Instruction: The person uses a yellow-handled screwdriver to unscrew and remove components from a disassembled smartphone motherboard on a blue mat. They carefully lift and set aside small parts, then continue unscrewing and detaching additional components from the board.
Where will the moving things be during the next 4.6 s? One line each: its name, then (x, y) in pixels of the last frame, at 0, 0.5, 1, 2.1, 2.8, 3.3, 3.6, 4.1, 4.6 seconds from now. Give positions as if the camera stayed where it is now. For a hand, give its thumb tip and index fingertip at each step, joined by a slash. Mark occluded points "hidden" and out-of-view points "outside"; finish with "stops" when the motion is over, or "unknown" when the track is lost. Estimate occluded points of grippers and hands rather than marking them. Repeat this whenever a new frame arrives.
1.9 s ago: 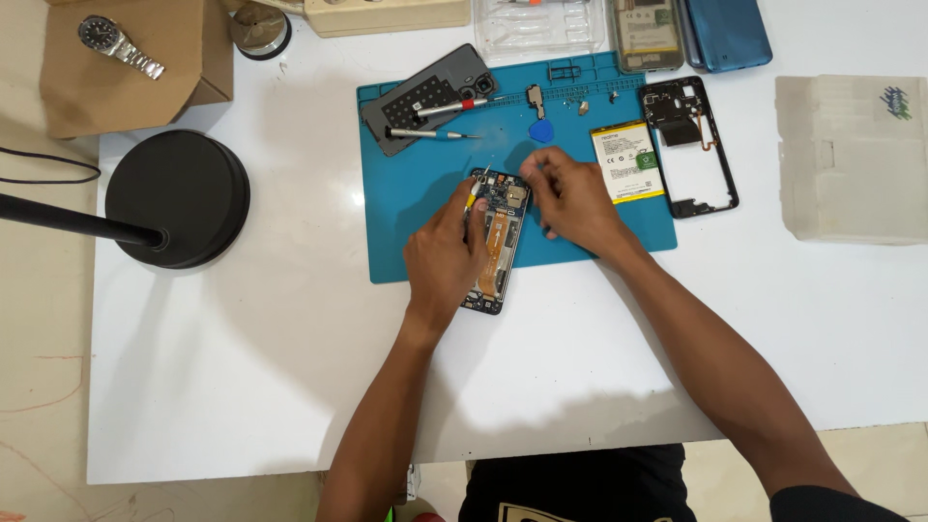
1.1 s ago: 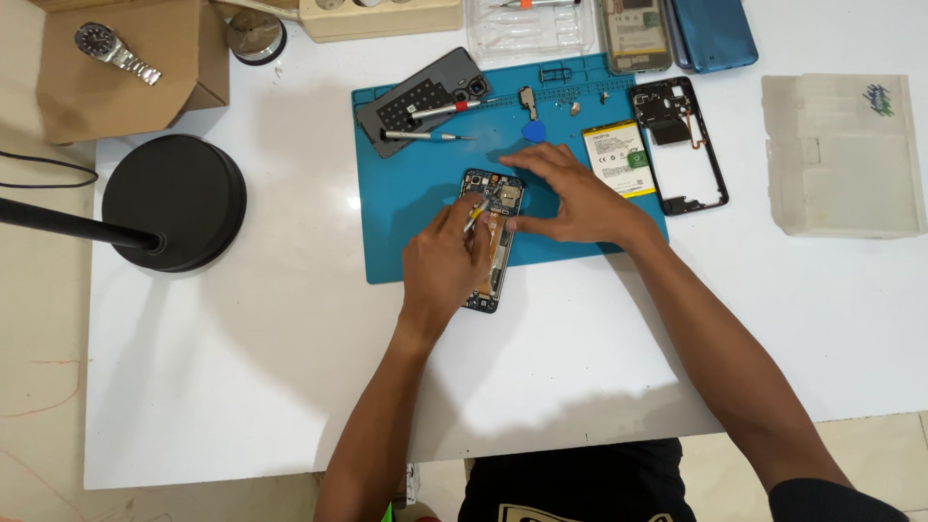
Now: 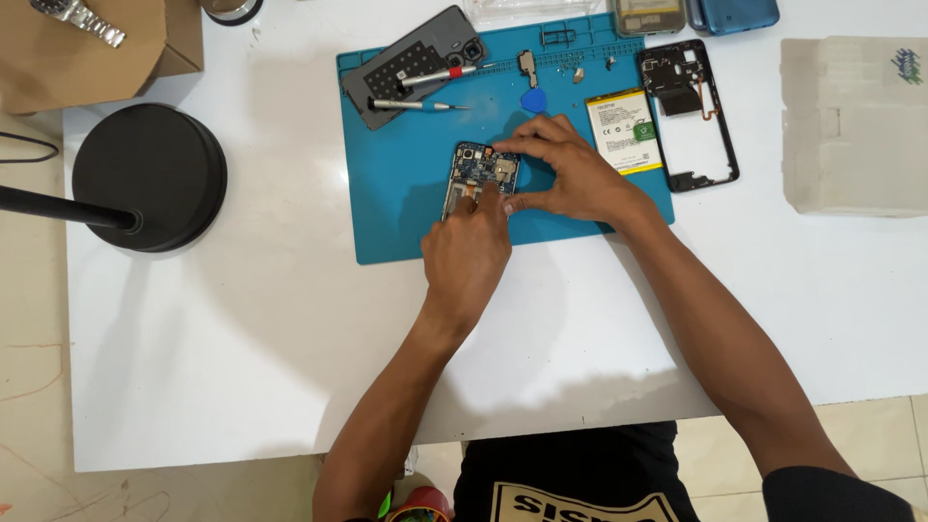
yellow-handled screwdriver: hidden hidden hidden hidden hidden hidden hidden (455, 192) (453, 170)
left hand: (503, 198)/(493, 190) (501, 204)/(493, 199) (494, 217)/(491, 198) (498, 198)/(487, 206) (495, 194)/(487, 206) (499, 196)/(486, 205) (494, 193)/(481, 206) (471, 177)/(461, 177) (457, 171)/(450, 195)
right hand: (509, 220)/(493, 151) (513, 219)/(492, 152) (511, 218)/(494, 154) (512, 189)/(497, 153) (513, 188)/(497, 154) (514, 188)/(497, 152) (514, 188)/(499, 154) (506, 172)/(500, 149) (508, 168)/(501, 152)

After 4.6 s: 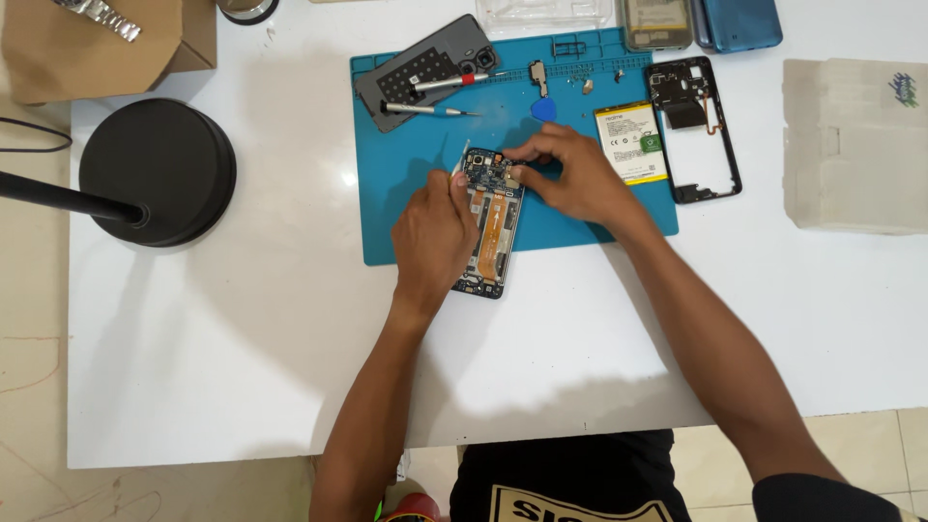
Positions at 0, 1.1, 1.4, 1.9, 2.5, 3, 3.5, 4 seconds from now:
opened smartphone with exposed motherboard: (487, 223) (464, 209) (464, 208) (426, 182) (382, 164) (380, 164) (391, 166) (409, 171)
yellow-handled screwdriver: (458, 175) (411, 182) (411, 179) (359, 172) (304, 166) (301, 164) (314, 163) (335, 162)
left hand: (463, 177)/(454, 200) (432, 182)/(423, 198) (430, 179)/(422, 196) (385, 161)/(385, 180) (336, 143)/(331, 172) (334, 140)/(330, 168) (344, 139)/(337, 172) (365, 144)/(369, 157)
right hand: (512, 175)/(506, 159) (567, 168)/(543, 142) (568, 167)/(545, 111) (527, 193)/(505, 162) (478, 178)/(474, 124) (451, 182)/(443, 135) (506, 124)/(522, 76) (510, 115)/(526, 70)

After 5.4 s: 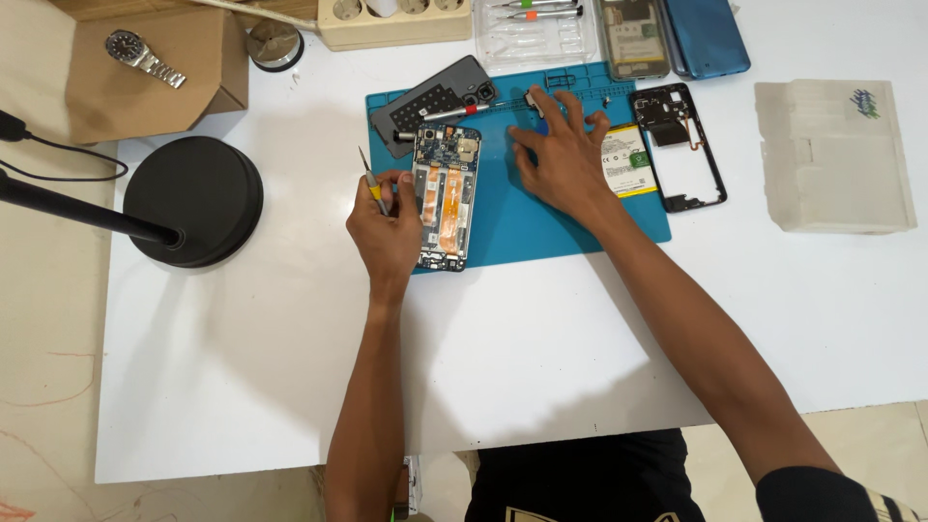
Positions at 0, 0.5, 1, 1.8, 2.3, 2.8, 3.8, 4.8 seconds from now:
opened smartphone with exposed motherboard: (444, 197) (480, 194) (488, 190) (490, 194) (466, 184) (468, 184) (475, 223) (482, 235)
yellow-handled screwdriver: (377, 193) (414, 210) (422, 212) (435, 211) (412, 205) (414, 203) (429, 206) (465, 222)
left hand: (404, 177)/(408, 185) (445, 186)/(444, 189) (461, 197)/(452, 203) (479, 204)/(465, 205) (451, 190)/(433, 214) (455, 186)/(437, 206) (462, 202)/(443, 217) (472, 221)/(463, 216)
right hand: (513, 151)/(504, 132) (504, 145)/(487, 152) (502, 144)/(485, 141) (501, 139)/(483, 144) (551, 274)/(551, 264) (546, 243)/(539, 241) (486, 188)/(495, 159) (480, 222)/(483, 177)

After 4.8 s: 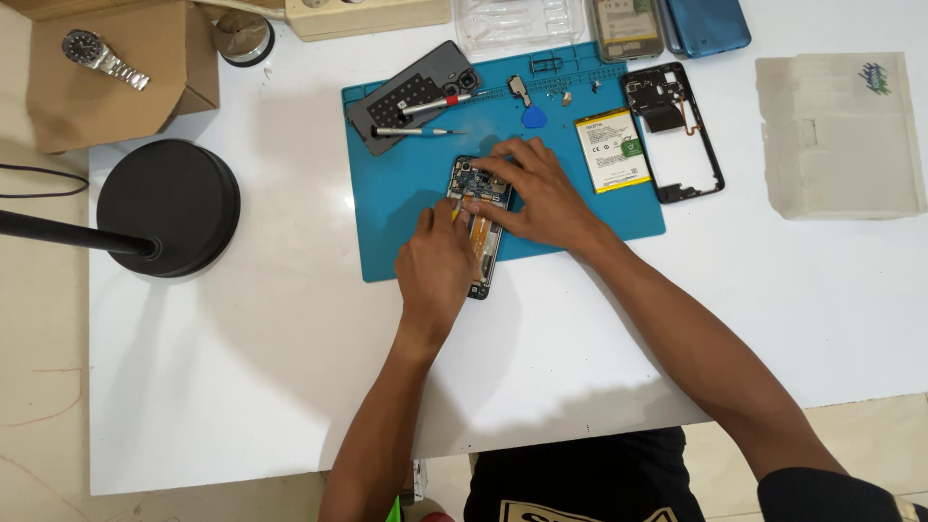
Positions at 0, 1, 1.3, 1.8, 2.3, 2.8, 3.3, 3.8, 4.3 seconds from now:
left hand: (462, 214)/(453, 208) (464, 214)/(458, 193) (464, 216)/(459, 196) (466, 212)/(459, 189) (466, 211)/(462, 197) (465, 211)/(460, 198) (462, 207)/(457, 189) (459, 214)/(457, 196) (462, 220)/(457, 200)

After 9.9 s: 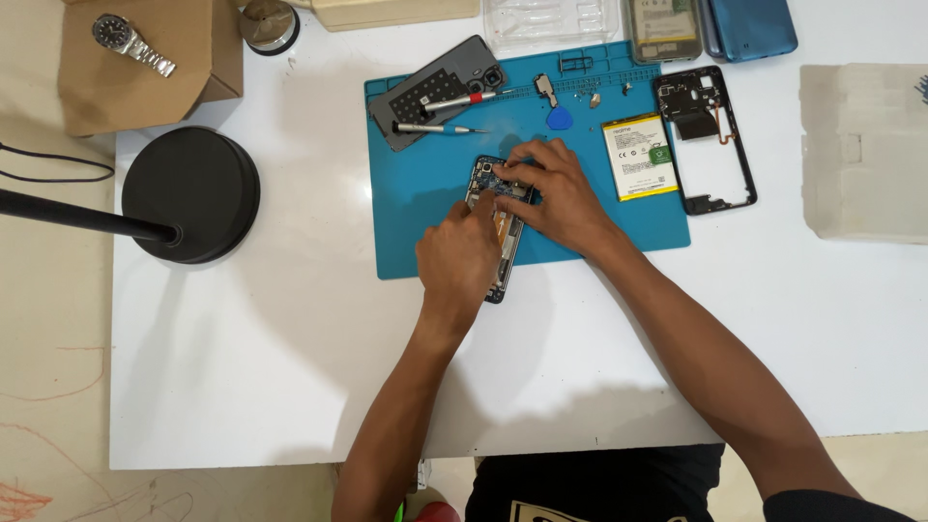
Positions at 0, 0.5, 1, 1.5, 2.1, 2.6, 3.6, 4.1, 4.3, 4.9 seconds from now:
yellow-handled screwdriver: hidden hidden hidden (458, 202) (466, 203) (520, 157) (539, 145) (539, 143) (537, 144) (558, 148)
left hand: (485, 215)/(484, 190) (483, 219)/(483, 193) (483, 220)/(482, 196) (471, 198)/(455, 186) (477, 201)/(468, 190) (504, 211)/(475, 173) (542, 260)/(476, 188) (543, 251)/(479, 187) (542, 250)/(478, 188) (542, 246)/(497, 197)
right hand: (500, 209)/(495, 172) (499, 211)/(495, 171) (500, 213)/(497, 174) (500, 215)/(502, 158) (508, 206)/(506, 158) (519, 162)/(520, 134) (525, 146)/(528, 131) (524, 143)/(530, 133) (522, 142)/(531, 135) (541, 147)/(545, 133)

